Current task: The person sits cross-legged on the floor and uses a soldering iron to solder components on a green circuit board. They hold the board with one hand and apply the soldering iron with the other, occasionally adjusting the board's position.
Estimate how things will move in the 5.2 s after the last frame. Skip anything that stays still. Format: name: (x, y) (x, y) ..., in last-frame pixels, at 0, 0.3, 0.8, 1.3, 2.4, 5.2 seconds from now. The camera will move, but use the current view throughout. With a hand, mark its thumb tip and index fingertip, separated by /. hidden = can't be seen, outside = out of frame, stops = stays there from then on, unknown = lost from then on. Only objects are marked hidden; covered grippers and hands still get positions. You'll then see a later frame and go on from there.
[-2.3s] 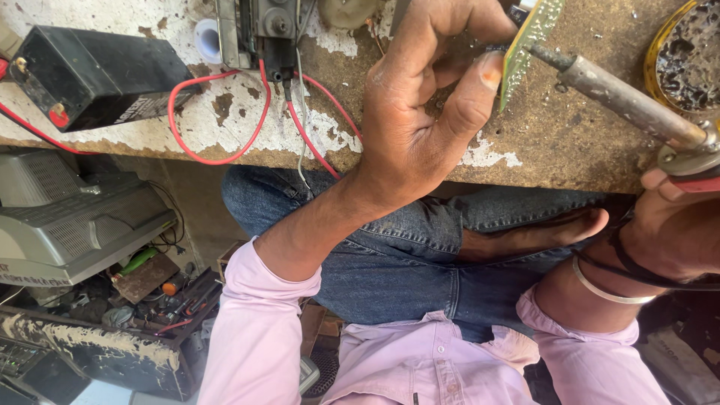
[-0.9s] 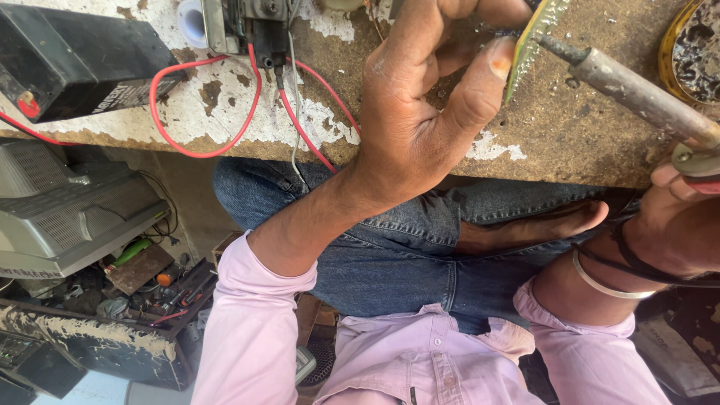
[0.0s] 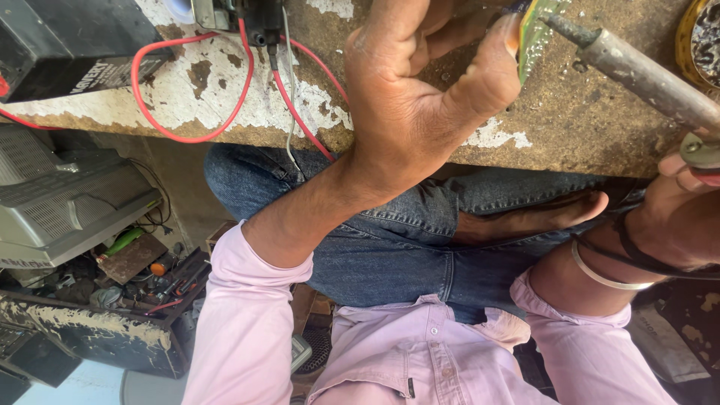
left hand: (511, 41)/outside (505, 38)/(488, 10) (506, 45)/(487, 12) (506, 45)/(490, 3) (505, 45)/(488, 7) (505, 46)/(490, 17)
right hand: outside/(696, 164) outside/(689, 166) outside/(692, 172) outside/(694, 173) outside/(695, 186) unknown

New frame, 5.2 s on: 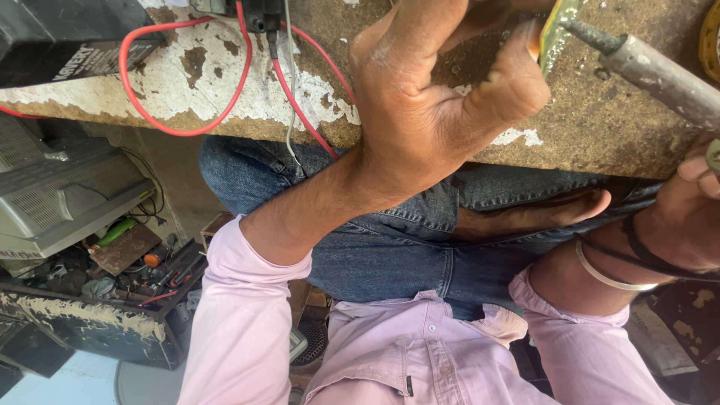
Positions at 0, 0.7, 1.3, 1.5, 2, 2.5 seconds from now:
green circuit board: (557, 28) (571, 8) (566, 16) (565, 19) (564, 24) (564, 26)
left hand: (527, 38)/(513, 5) (528, 32)/(524, 9) (527, 34)/(523, 6) (530, 40)/(523, 8) (528, 41)/(516, 19) (531, 40)/(518, 18)

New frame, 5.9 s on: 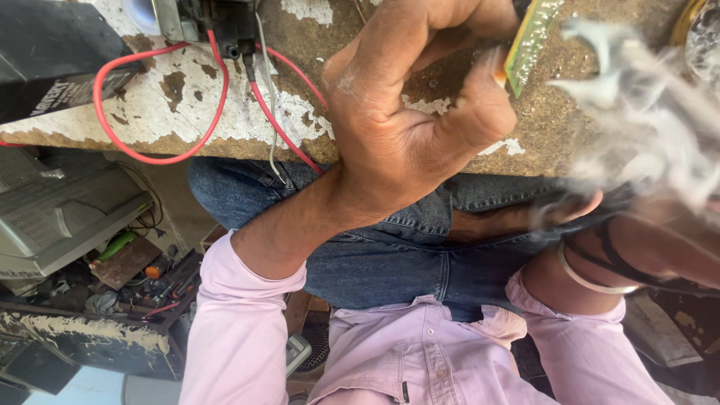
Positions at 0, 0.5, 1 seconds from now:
left hand: (493, 57)/(480, 31) (506, 64)/(482, 25) (505, 68)/(471, 29)

